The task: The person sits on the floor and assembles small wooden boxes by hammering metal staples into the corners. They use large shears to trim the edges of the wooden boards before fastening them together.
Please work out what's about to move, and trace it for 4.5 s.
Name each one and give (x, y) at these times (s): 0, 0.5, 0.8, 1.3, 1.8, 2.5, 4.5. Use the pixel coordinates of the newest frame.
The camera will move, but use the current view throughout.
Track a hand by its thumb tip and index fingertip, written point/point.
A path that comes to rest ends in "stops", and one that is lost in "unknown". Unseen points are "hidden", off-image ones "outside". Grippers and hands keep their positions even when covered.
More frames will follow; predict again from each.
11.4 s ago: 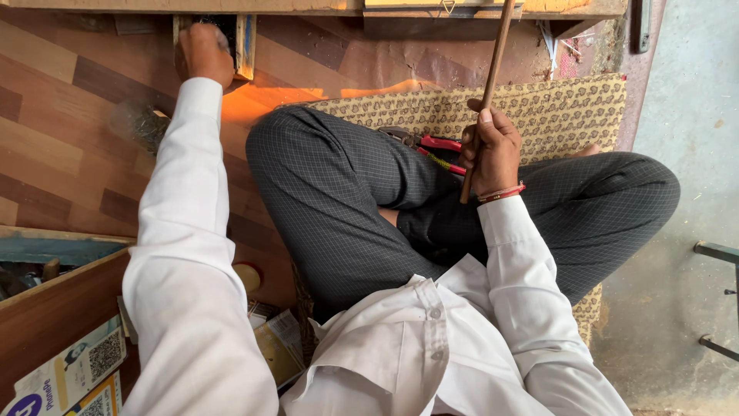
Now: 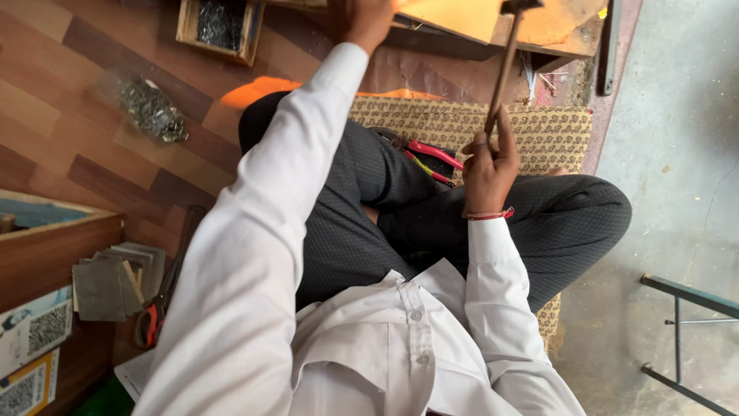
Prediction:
small wooden-handled hammer: (502, 83) (450, 78) (454, 75) (512, 90) (527, 66) stops
square wooden board with metal hanger: hidden hidden (463, 8) outside outside hidden hidden
right hand: (481, 135)/(501, 106) (459, 131)/(464, 95) (463, 130)/(469, 95) (501, 103)/(513, 88) (590, 73)/(548, 56) outside (538, 50)/(559, 40)

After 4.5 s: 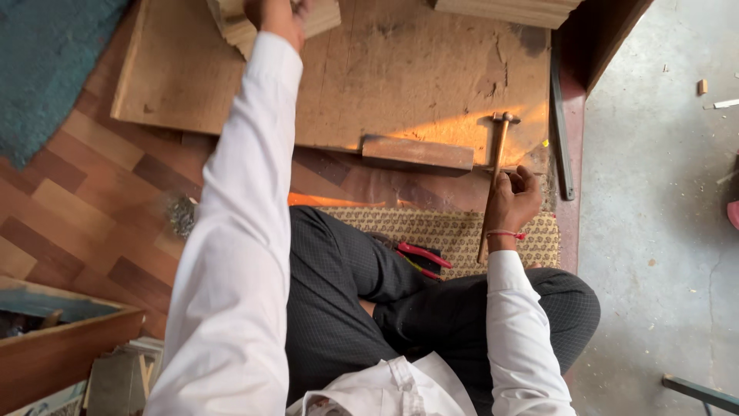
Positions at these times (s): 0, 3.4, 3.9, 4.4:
large metal shears: hidden (501, 169) (496, 152) (501, 141)
left hand: outside (439, 64)/(434, 54) (434, 65)/(430, 46) (450, 88)/(453, 19)
right hand: (502, 168)/(518, 160) (475, 204)/(517, 178) (459, 197)/(510, 168) (452, 188)/(507, 149)

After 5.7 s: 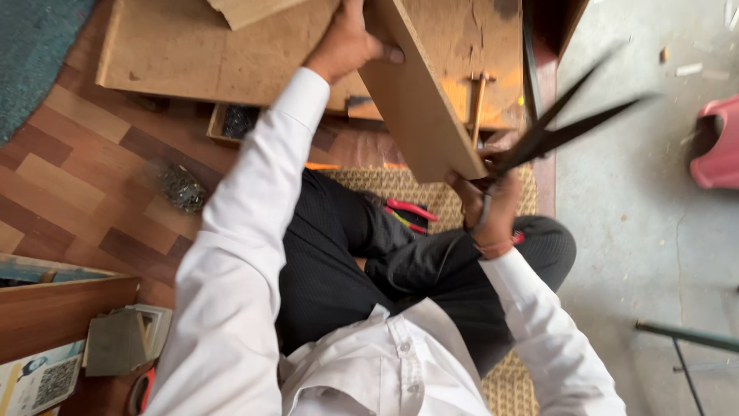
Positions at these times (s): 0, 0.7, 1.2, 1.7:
plain square wooden board: (418, 95) (409, 120) (403, 136) (415, 138)
large metal shears: (537, 139) (458, 204) (443, 187) (446, 150)
right hand: (449, 174)/(473, 153) (437, 244)/(473, 208) (419, 231)/(457, 194) (416, 196)/(459, 159)

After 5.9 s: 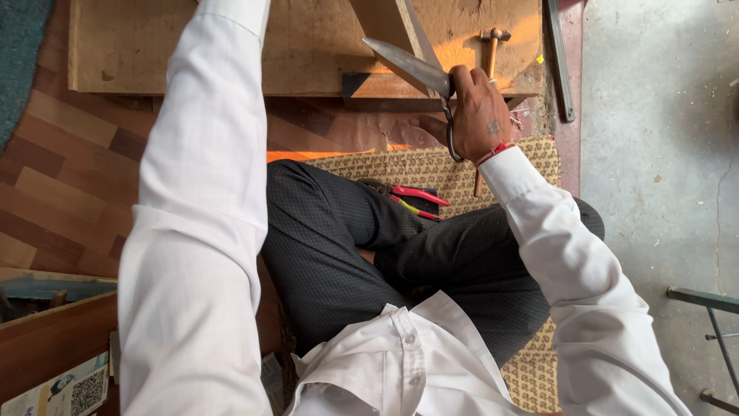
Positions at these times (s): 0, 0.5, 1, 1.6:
large metal shears: (436, 81) (433, 53) (436, 15) (435, 1)
right hand: (419, 122)/(457, 93) (399, 106)/(450, 60) (391, 78)/(450, 28) (393, 64)/(455, 15)

